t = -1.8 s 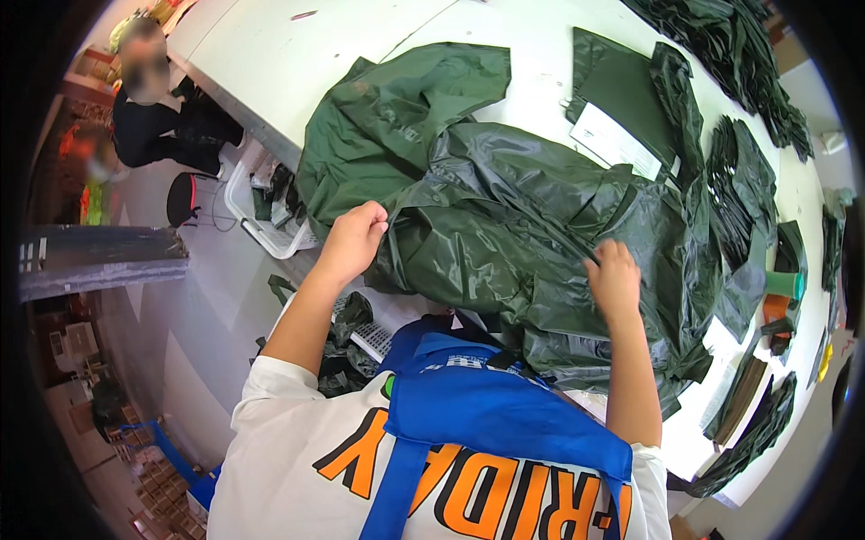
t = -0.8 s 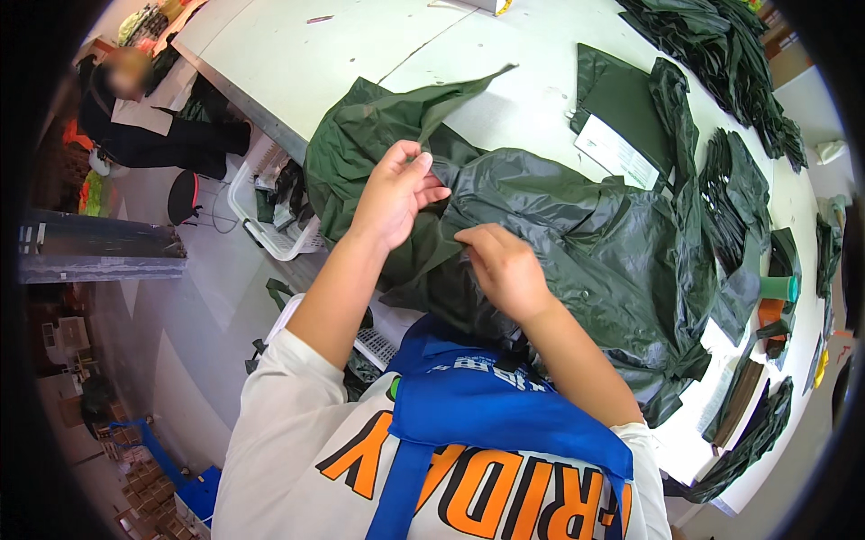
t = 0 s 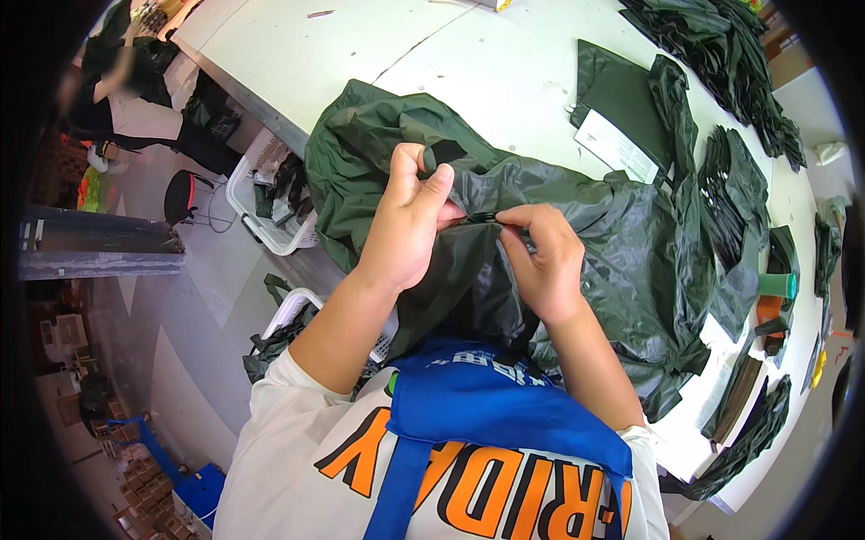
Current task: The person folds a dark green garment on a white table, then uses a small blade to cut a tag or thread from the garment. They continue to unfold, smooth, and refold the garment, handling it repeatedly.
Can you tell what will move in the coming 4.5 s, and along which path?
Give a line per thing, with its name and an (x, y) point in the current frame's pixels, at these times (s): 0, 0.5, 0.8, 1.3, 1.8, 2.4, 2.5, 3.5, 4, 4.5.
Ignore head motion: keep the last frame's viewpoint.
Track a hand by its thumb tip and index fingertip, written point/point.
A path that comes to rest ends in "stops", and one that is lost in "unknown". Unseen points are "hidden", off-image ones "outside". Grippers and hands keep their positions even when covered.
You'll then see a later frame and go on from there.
dark green raincoat: (514, 236) (513, 227) (524, 223) (532, 203) (557, 207) (538, 193) (520, 194) (510, 202) (604, 164) (638, 151)
left hand: (441, 167)/(438, 164) (463, 181)/(456, 177) (489, 206)/(482, 181) (350, 212)/(361, 165) (397, 161)/(399, 129) (348, 62)/(350, 66) (348, 70)/(350, 72) outside unknown
right hand: (506, 233)/(507, 219) (515, 230)/(519, 217) (552, 225)/(552, 211) (699, 271)/(713, 272) (656, 373)/(656, 366) (627, 360)/(613, 347) (625, 366)/(617, 354) (781, 440)/(785, 422) unknown

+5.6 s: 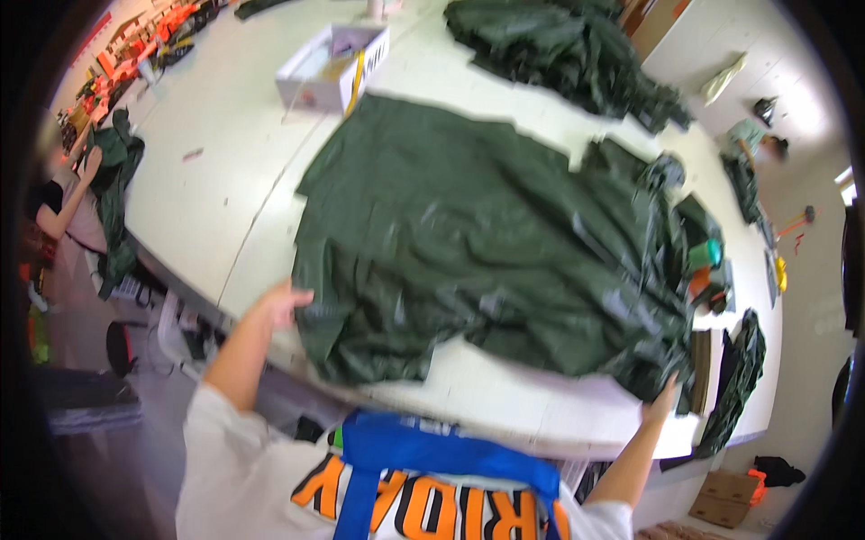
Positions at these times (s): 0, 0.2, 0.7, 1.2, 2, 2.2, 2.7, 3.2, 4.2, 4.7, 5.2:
dark green raincoat: (487, 250) (483, 250) (452, 286) (495, 297) (564, 300) (534, 302) (529, 316) (551, 330) (568, 335) (563, 326) (562, 330)
left hand: (312, 287)/(315, 274) (265, 189)/(274, 180) (207, 300)/(206, 292) (369, 329)/(370, 292) (432, 357)/(435, 310) unknown
right hand: (679, 373)/(671, 367) (734, 340)/(726, 335) (653, 413)/(653, 418) (620, 435)/(622, 445) (676, 278)/(681, 282) (676, 309)/(686, 309) (669, 371)/(682, 368) (607, 462)/(617, 446) (589, 399)/(584, 377) (656, 377)/(653, 364) (658, 376)/(655, 371)

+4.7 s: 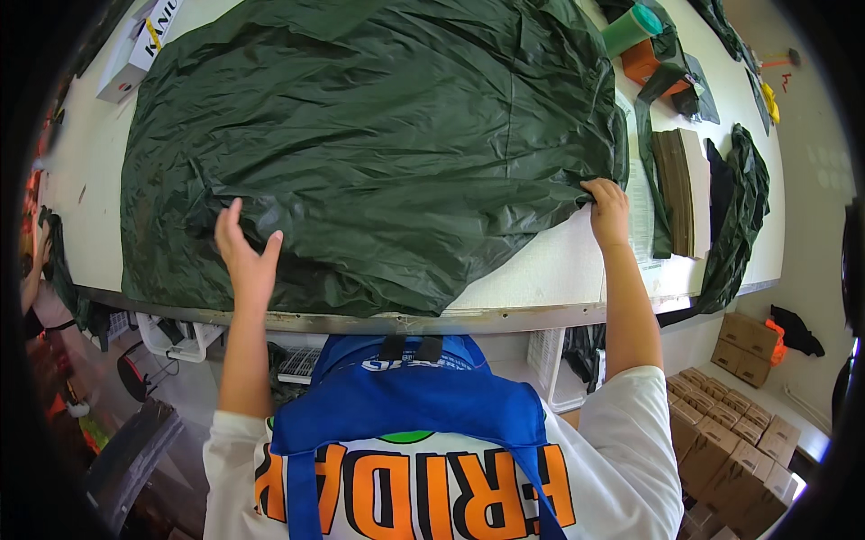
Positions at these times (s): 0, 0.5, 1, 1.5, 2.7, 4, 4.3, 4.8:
dark green raincoat: (378, 155) (387, 161) (363, 167) (341, 175) (313, 173) (273, 206) (248, 219) (293, 165)
left hand: (277, 241)/(242, 208) (209, 204)/(190, 205) (206, 222)/(194, 205) (191, 261)/(197, 250) (206, 260)/(202, 254) (188, 300)/(185, 301) (156, 328)/(152, 334) (270, 202)/(266, 167)
right hand: (598, 201)/(587, 182) (604, 198)/(596, 191) (606, 194)/(598, 189) (610, 191)/(606, 180) (434, 253)/(440, 215) (478, 328)/(470, 306) (513, 320)/(504, 306) (488, 126)/(499, 110)

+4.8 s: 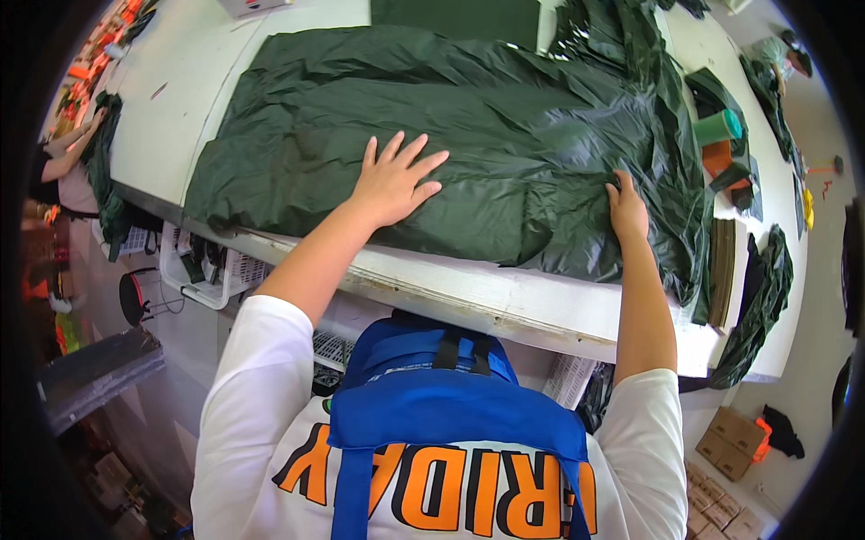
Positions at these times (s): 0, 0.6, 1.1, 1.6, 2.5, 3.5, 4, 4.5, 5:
dark green raincoat: (453, 155) (497, 161) (486, 166) (477, 164) (519, 175) (536, 195) (544, 195) (559, 193) (530, 192)
left hand: (428, 179)/(434, 145) (505, 255)/(512, 258) (513, 256)/(532, 244) (488, 267)/(483, 237) (452, 251)/(481, 236) (561, 206)/(557, 180) (582, 224)/(598, 213) (599, 244)/(618, 237) (578, 211)/(599, 192)
right hand: (616, 187)/(625, 177) (652, 254)/(651, 266) (656, 253)/(653, 260) (657, 251)/(654, 260) (656, 317)/(678, 300) (644, 318)/(643, 317) (641, 313)/(644, 318) (629, 321)/(639, 308) (629, 310)/(634, 316)

